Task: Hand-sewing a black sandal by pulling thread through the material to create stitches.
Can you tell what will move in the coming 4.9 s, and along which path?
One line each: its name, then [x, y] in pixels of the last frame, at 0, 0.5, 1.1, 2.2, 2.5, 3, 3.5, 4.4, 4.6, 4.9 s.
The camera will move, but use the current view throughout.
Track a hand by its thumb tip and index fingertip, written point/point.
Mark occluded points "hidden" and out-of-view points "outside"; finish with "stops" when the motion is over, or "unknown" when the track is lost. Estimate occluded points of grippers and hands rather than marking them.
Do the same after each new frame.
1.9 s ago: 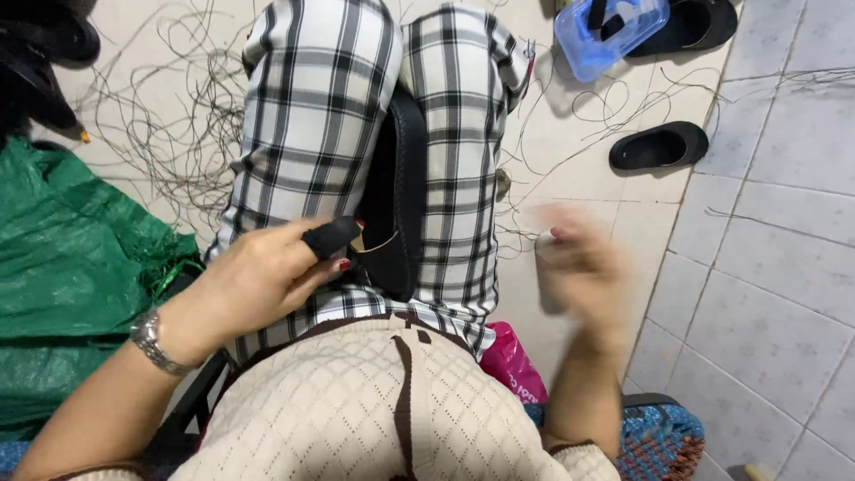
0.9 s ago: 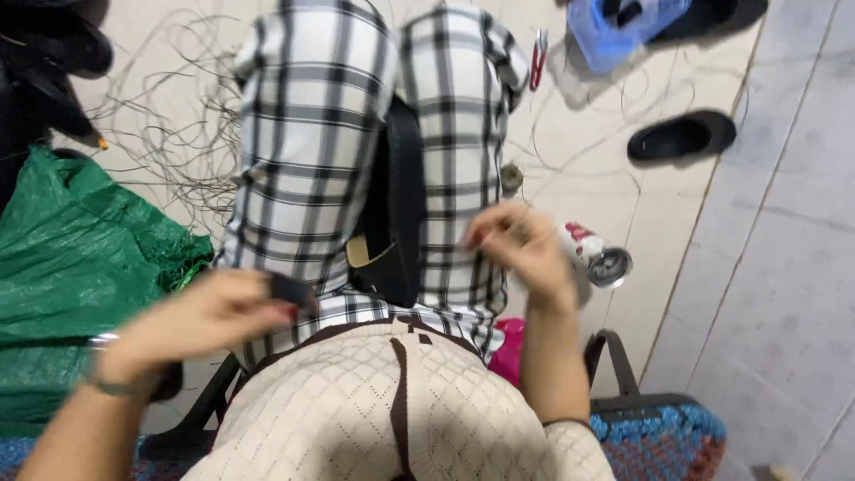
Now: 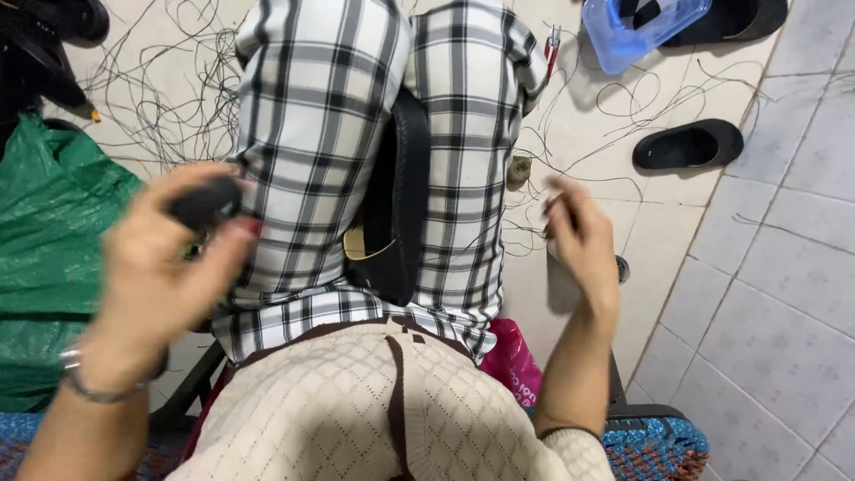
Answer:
sewing awl: [561, 214] [452, 274] [419, 267] [468, 292] [481, 303] [488, 246] [593, 274] [457, 289] [440, 296] [451, 277]
black sewing thread: [461, 249] [463, 253] hidden [425, 275] [423, 275] [437, 259] [495, 248] [405, 278] [393, 280] [319, 239]
left hand: [248, 229]/[239, 217] [369, 278]/[355, 276] [378, 276]/[358, 282] [350, 265]/[347, 269] [287, 237]/[301, 216] [327, 264]/[326, 258] [240, 225]/[228, 234] [350, 278]/[314, 266] [323, 312]/[284, 322] [175, 185]/[153, 208]
right hand: [545, 214]/[543, 194] [448, 288]/[417, 261] [429, 289]/[407, 266] [468, 327]/[458, 282] [451, 313]/[453, 284] [478, 236]/[475, 235] [609, 234]/[611, 242] [425, 282]/[427, 279] [410, 276]/[412, 282] [458, 288]/[437, 263]

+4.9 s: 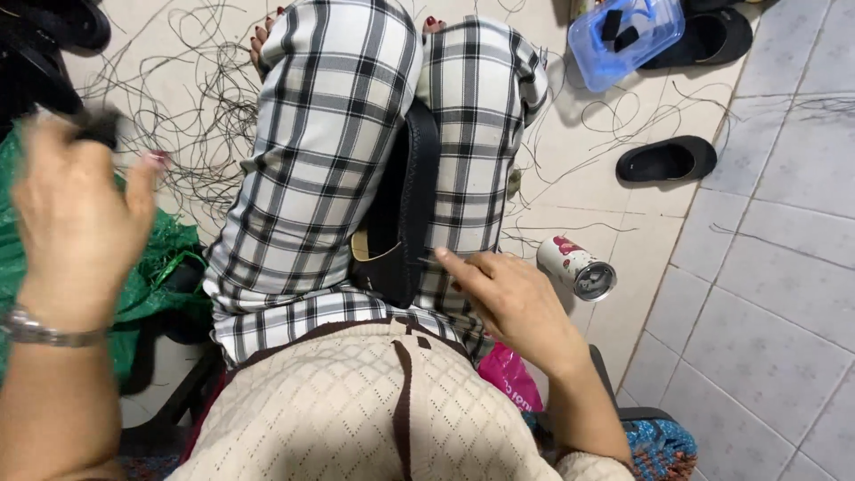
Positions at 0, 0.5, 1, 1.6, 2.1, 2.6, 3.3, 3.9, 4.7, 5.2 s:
black sandal with tan trim: [401, 207] [405, 200] [404, 199] [403, 202] [458, 223] [416, 198] [401, 202] stops
sewing awl: [457, 269] [459, 261] [457, 259] [434, 266] hidden hidden [412, 262] [481, 257] [715, 279] [470, 274]
black sewing thread: [321, 234] [462, 240] [459, 240] hidden hidden hidden hidden [427, 252] [514, 259] [423, 251]
left hand: [179, 174]/[155, 197] [381, 272]/[340, 277] [379, 269]/[343, 278] [382, 270]/[355, 275] [398, 302]/[398, 289] [365, 322]/[372, 314] [364, 252]/[350, 261] [320, 230]/[321, 224] [83, 170]/[75, 154] [323, 282]/[296, 292]
right hand: [463, 279]/[443, 254] [455, 270]/[423, 252] [458, 270]/[423, 250] [437, 277]/[409, 255] [481, 237]/[546, 165] [436, 189]/[467, 115] [416, 274]/[408, 256] [441, 278]/[442, 255] [785, 263]/[804, 260] [457, 275]/[450, 245]

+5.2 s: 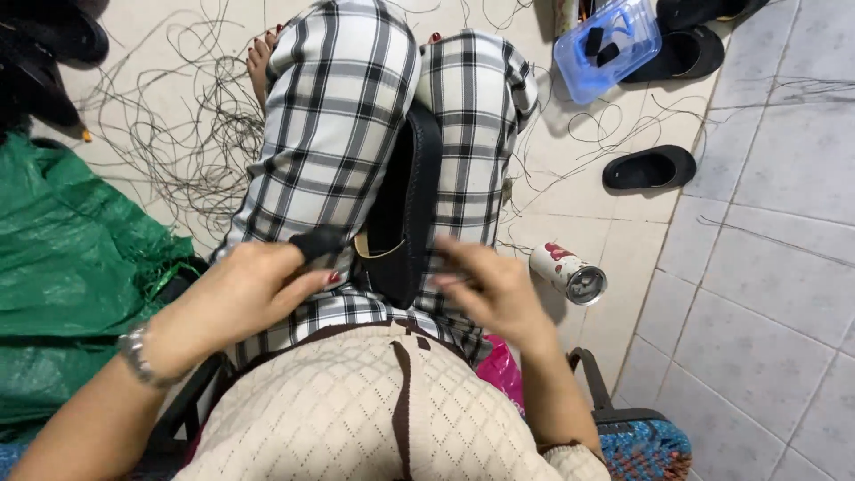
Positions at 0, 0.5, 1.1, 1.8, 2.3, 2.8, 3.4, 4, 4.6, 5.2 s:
sewing awl: [468, 278] [481, 265] [468, 269] [452, 274] [429, 252] [421, 265] [410, 257] [413, 259] [452, 277] [503, 264]
black sewing thread: [422, 257] [428, 260] [380, 257] [319, 224] [310, 228] [302, 232] [379, 252] [376, 253] [420, 262] [451, 251]
left hand: [325, 288]/[298, 298] [364, 280]/[348, 272] [171, 209]/[144, 196] [391, 271]/[363, 279] [384, 267]/[361, 274] [150, 202]/[123, 211] [354, 266]/[367, 260] [319, 288]/[347, 263] [360, 257]/[359, 258] [327, 255]/[341, 248]
right hand: [455, 279]/[448, 250] [449, 260]/[446, 268] [476, 269]/[450, 245] [456, 287]/[420, 253] [438, 276]/[411, 256] [446, 316]/[427, 263] [424, 286]/[416, 258] [417, 275]/[419, 262] [468, 309]/[454, 261] [490, 263]/[483, 250]

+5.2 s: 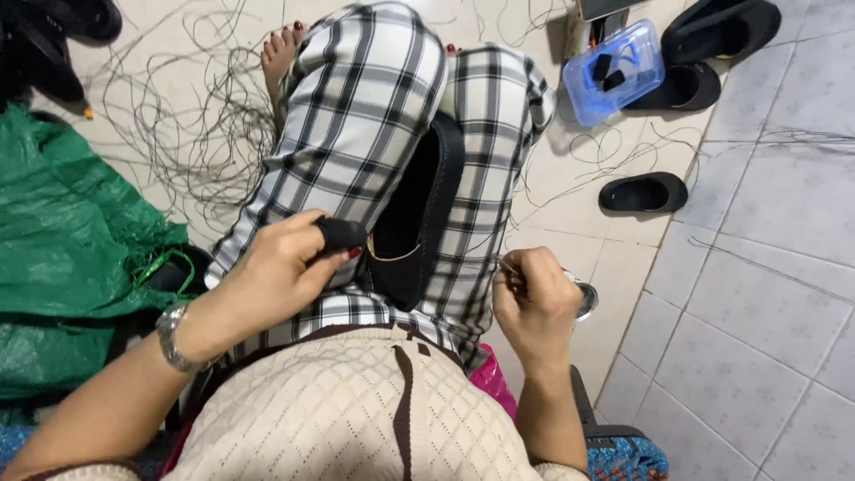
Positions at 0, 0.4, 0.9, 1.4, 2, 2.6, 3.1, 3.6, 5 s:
black sandal with tan trim: [417, 214] [417, 214] [417, 214] [417, 214] [417, 214] [417, 214] [418, 209] [420, 206] [466, 236]
sewing awl: [514, 278] [571, 279] [514, 286] [493, 288] [466, 291] [471, 273] [467, 265] [456, 266] [502, 275]
black sewing thread: [465, 261] [505, 247] [468, 263] [462, 268] [425, 262] [334, 231] [406, 255] hidden hidden
left hand: [339, 255]/[353, 249] [264, 211]/[259, 208] [348, 267]/[348, 259] [332, 341]/[300, 337] [381, 282]/[373, 254] [178, 204]/[138, 215] [381, 272]/[354, 274] [391, 270]/[379, 274] [381, 295]/[366, 283]
right hand: [501, 276]/[495, 262] [603, 255]/[584, 252] [512, 274]/[523, 256] [528, 270]/[522, 266] [449, 281]/[447, 258] [465, 274]/[459, 244] [465, 274]/[436, 251] [460, 279]/[429, 250] [497, 239]/[562, 175]

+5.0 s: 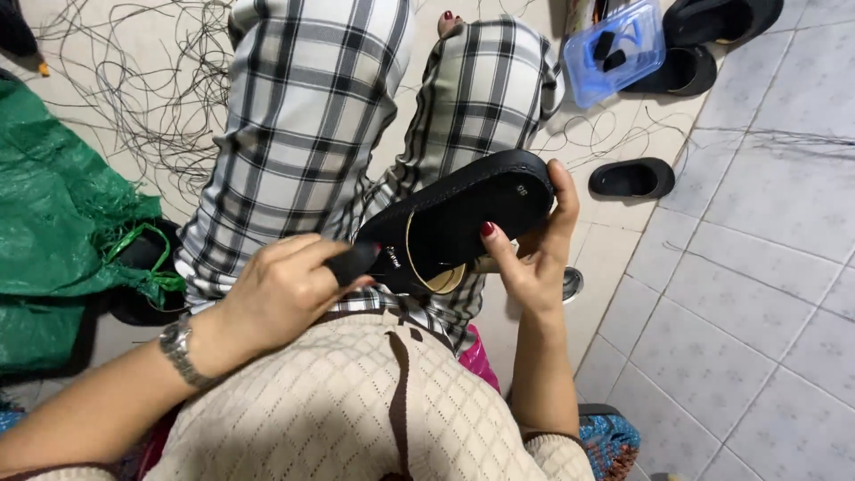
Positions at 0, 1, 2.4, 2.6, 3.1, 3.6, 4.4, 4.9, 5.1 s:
black sandal with tan trim: [454, 223] [420, 177] [383, 167] [383, 167] [388, 171] [397, 181] stops
sewing awl: [489, 263] [450, 258] [414, 225] [410, 227] [384, 218] [404, 231] [458, 262] [447, 260] [451, 262]
black sewing thread: hidden hidden hidden hidden hidden [370, 217] [405, 238] [408, 225] [593, 255]
left hand: [365, 281]/[350, 268] [428, 193]/[394, 192] [331, 223]/[349, 224] [327, 220]/[349, 223] [334, 224]/[345, 231] [329, 259]/[342, 262] [321, 211]/[334, 206] [295, 210]/[296, 211] [66, 125]/[62, 99]
right hand: [485, 227]/[553, 164] [466, 285]/[433, 232] [434, 234]/[402, 216] [426, 232]/[399, 218] [398, 225]/[386, 213] [415, 244]/[423, 242] [421, 267]/[425, 247] [469, 232]/[456, 223] unknown

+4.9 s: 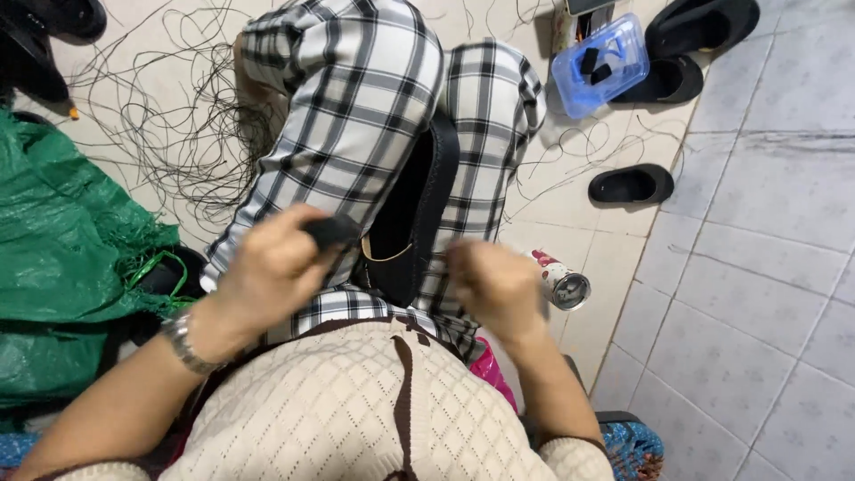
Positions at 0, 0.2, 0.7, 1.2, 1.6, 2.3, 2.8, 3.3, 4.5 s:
sewing awl: [466, 289] [470, 290] [480, 295] [488, 279] [512, 250] [458, 273] [433, 270] [420, 265] [434, 307]
black sewing thread: [427, 257] [610, 276] [436, 273] [433, 271] [451, 257] [405, 258] [402, 258] [399, 258] [398, 247]
left hand: [317, 247]/[318, 248] [96, 176]/[91, 152] [350, 292]/[318, 299] [379, 284]/[363, 259] [285, 290]/[272, 317] [392, 277]/[358, 282] [379, 279]/[359, 279] [371, 279]/[379, 276] [365, 252]/[369, 247]

